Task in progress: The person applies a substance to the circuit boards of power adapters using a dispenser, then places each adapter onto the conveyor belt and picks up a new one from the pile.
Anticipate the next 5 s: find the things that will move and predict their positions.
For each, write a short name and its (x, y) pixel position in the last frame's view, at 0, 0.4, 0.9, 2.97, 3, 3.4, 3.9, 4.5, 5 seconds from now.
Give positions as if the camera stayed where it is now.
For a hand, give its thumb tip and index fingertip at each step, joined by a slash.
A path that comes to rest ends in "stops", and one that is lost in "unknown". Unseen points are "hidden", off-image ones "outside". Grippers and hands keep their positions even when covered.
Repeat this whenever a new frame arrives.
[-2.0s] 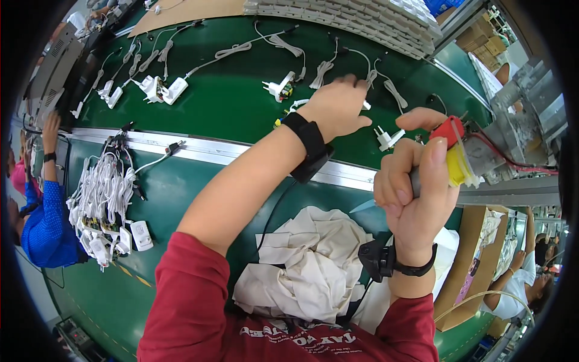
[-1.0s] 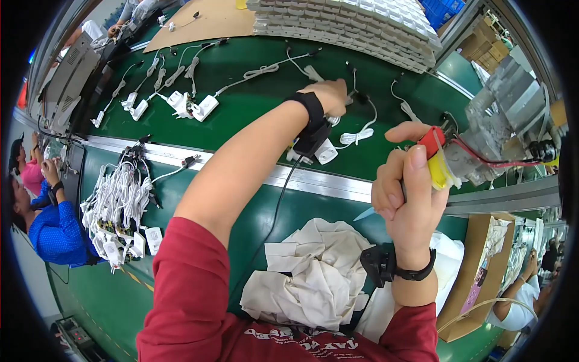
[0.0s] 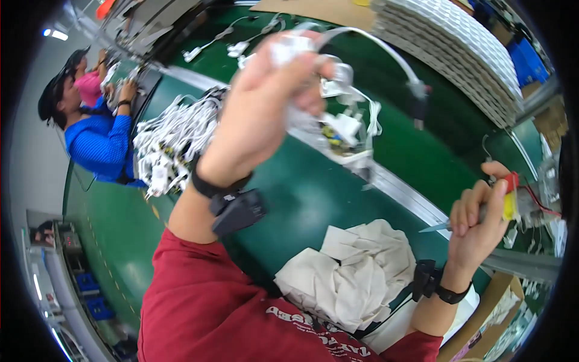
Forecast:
glue dispenser with blue nozzle: (508, 203) (499, 203) (500, 197) (501, 196) (502, 197) (507, 193) (505, 190) (500, 184) (497, 185)
bunch of white adapters with cables: (337, 104) (116, 142) (177, 142) hidden hidden hidden hidden hidden hidden
white power adapter with cable: (311, 66) (311, 66) (311, 66) (421, 112) (427, 129) (409, 231) (413, 224) (412, 206) (416, 203)
left hand: (311, 55)/(322, 37) (105, 118)/(101, 102) (211, 104)/(202, 80) (419, 103)/(414, 100) (430, 111)/(427, 110) (412, 235)/(421, 226) (412, 237)/(427, 220) (412, 213)/(423, 200) (411, 203)/(424, 198)
right hand: (503, 179)/(484, 164) (496, 178)/(475, 164) (492, 171)/(474, 162) (492, 171)/(475, 167) (494, 173)/(478, 168) (500, 167)/(482, 163) (498, 167)/(483, 170) (493, 169)/(474, 174) (495, 167)/(474, 169)

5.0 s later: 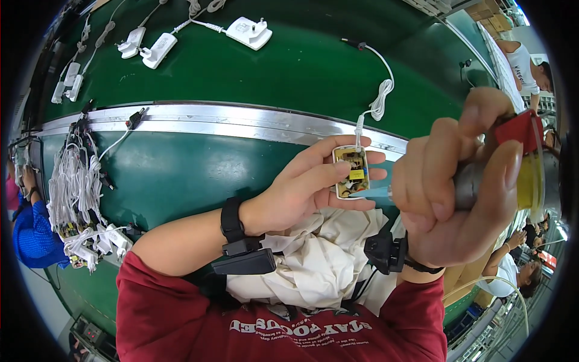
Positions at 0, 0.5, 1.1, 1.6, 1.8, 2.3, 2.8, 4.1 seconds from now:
glue dispenser with blue nozzle: (527, 179) (525, 176) (516, 178) (511, 175) (510, 178) (516, 165) (521, 152) (522, 165)
white power adapter with cable: (351, 172) (355, 172) (397, 131) (428, 98) stops
white power adapter with cable: (249, 33) (249, 33) (249, 33) (305, 31) outside (371, 94) (365, 197) (352, 172)
left hand: (346, 163)/(368, 142) (351, 159)/(374, 143) (388, 95)/(388, 66) (298, 58)/(276, 29) outside (352, 96)/(334, 69) (360, 198)/(374, 167) (347, 167)/(364, 144)
right hand: (522, 128)/(468, 118) (519, 130)/(459, 88) (517, 132)/(454, 94) (501, 130)/(454, 100) (500, 133)/(452, 105) unknown

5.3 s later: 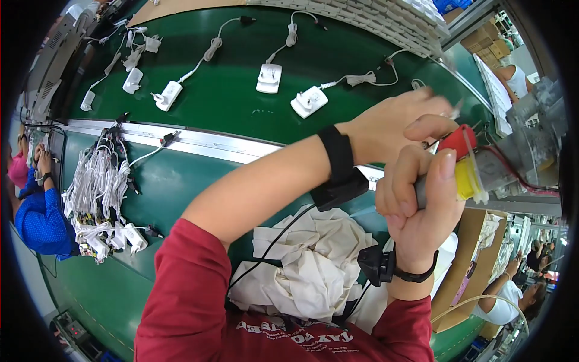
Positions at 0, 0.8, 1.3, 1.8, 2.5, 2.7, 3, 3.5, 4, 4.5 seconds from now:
glue dispenser with blue nozzle: (465, 177) (478, 163) (464, 158) (462, 158) (439, 157) (449, 158) (470, 157) (475, 167) (470, 161) (476, 159)
white power adapter with cable: (309, 101) (350, 184) (348, 203) (336, 186) (341, 182) (344, 182) (356, 169) (388, 132) stops
white power adapter with cable: (269, 78) (269, 78) (269, 78) (269, 78) (269, 78) (269, 78) (269, 78) (309, 131) (342, 180) (342, 204)
left hand: (433, 156)/(450, 128) (348, 171)/(355, 169) (351, 218)/(363, 193) (340, 198)/(351, 180) (338, 181)/(356, 170) (341, 180)/(360, 170) (358, 170)/(368, 155) (357, 97)/(347, 84) (342, 173)/(354, 164) (355, 215)/(370, 191)
right hand: (457, 144)/(410, 129) (467, 124)/(429, 116) (451, 119)/(422, 131) (454, 123)/(418, 133) (440, 114)/(398, 118) (442, 107)/(399, 107) (458, 126)/(407, 100) (465, 128)/(419, 108) (448, 131)/(424, 129) (454, 117)/(427, 125)

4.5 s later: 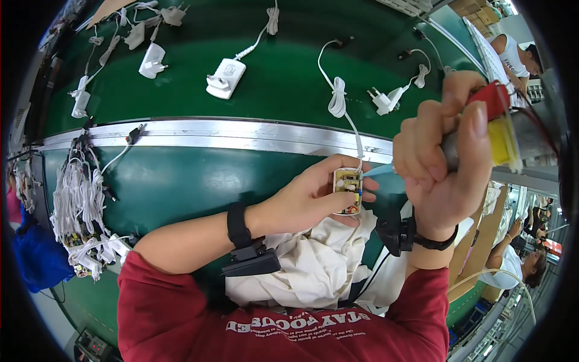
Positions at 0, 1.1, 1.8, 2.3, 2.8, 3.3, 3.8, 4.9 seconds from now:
glue dispenser with blue nozzle: (500, 140) (461, 126) (453, 126) (481, 142) (489, 141) (490, 128) (483, 125) (469, 149)
white power adapter with cable: (347, 191) (331, 158) hidden hidden (368, 109) stops
white power adapter with cable: (225, 78) (225, 78) (225, 78) (225, 78) (339, 95) (360, 167) (360, 160) (345, 146)
left hand: (355, 196)/(368, 167) (339, 163)/(350, 144) unknown
right hand: (478, 91)/(444, 97) (456, 103)/(422, 110) (451, 92)/(400, 85) (474, 116)/(424, 92) (478, 104)/(435, 88) (481, 95)/(439, 85) (470, 89)/(434, 88) (469, 121)/(421, 109)

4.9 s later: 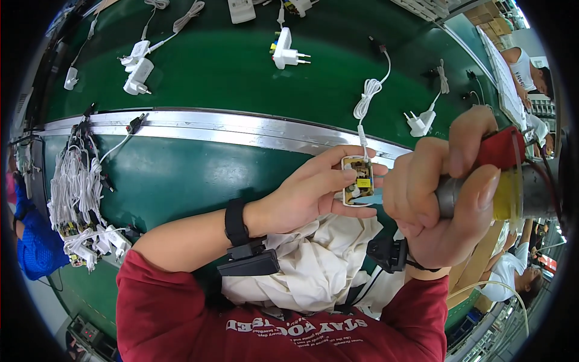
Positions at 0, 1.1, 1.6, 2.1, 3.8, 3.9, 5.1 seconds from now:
glue dispenser with blue nozzle: (505, 193) (531, 196) (531, 182) (525, 177) (514, 167) (514, 169) (516, 154)
white power adapter with cable: (357, 180) (434, 129) (434, 129) (434, 129) hidden hidden hidden
bunch of white adapters with cables: hidden (313, 2) (295, 17) (270, 41) (317, 39) (319, 39) (73, 144)
left hand: (352, 171)/(373, 155) (327, 2)/outside unknown
right hand: (511, 158)/(456, 129) (534, 150)/(472, 111) (524, 126)/(469, 97) (514, 123)/(463, 98) (504, 124)/(464, 102) (504, 123)/(464, 103) (506, 115)/(471, 101)

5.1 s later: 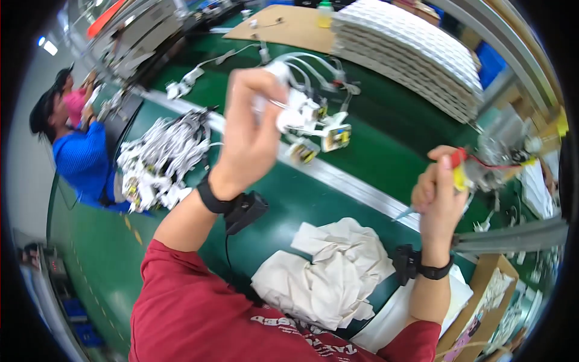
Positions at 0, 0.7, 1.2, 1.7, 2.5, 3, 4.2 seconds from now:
bunch of white adapters with cables: (306, 118) (135, 181) hidden hidden hidden hidden hidden
white power adapter with cable: (328, 116) (328, 116) (328, 116) (383, 155) (383, 218) (380, 204) (389, 181)
left hand: (280, 103)/(279, 94) (137, 136)/(142, 130) (265, 145)/(269, 125) (391, 156)/(387, 149) (382, 235)/(398, 217) (380, 214)/(392, 202) (394, 183)/(405, 177)
right hand: (446, 156)/(434, 157) (444, 157)/(431, 157) (444, 156)/(431, 158) (451, 159)/(439, 159) (456, 157)/(440, 161) (451, 157)/(435, 167) (460, 165)/(433, 152)

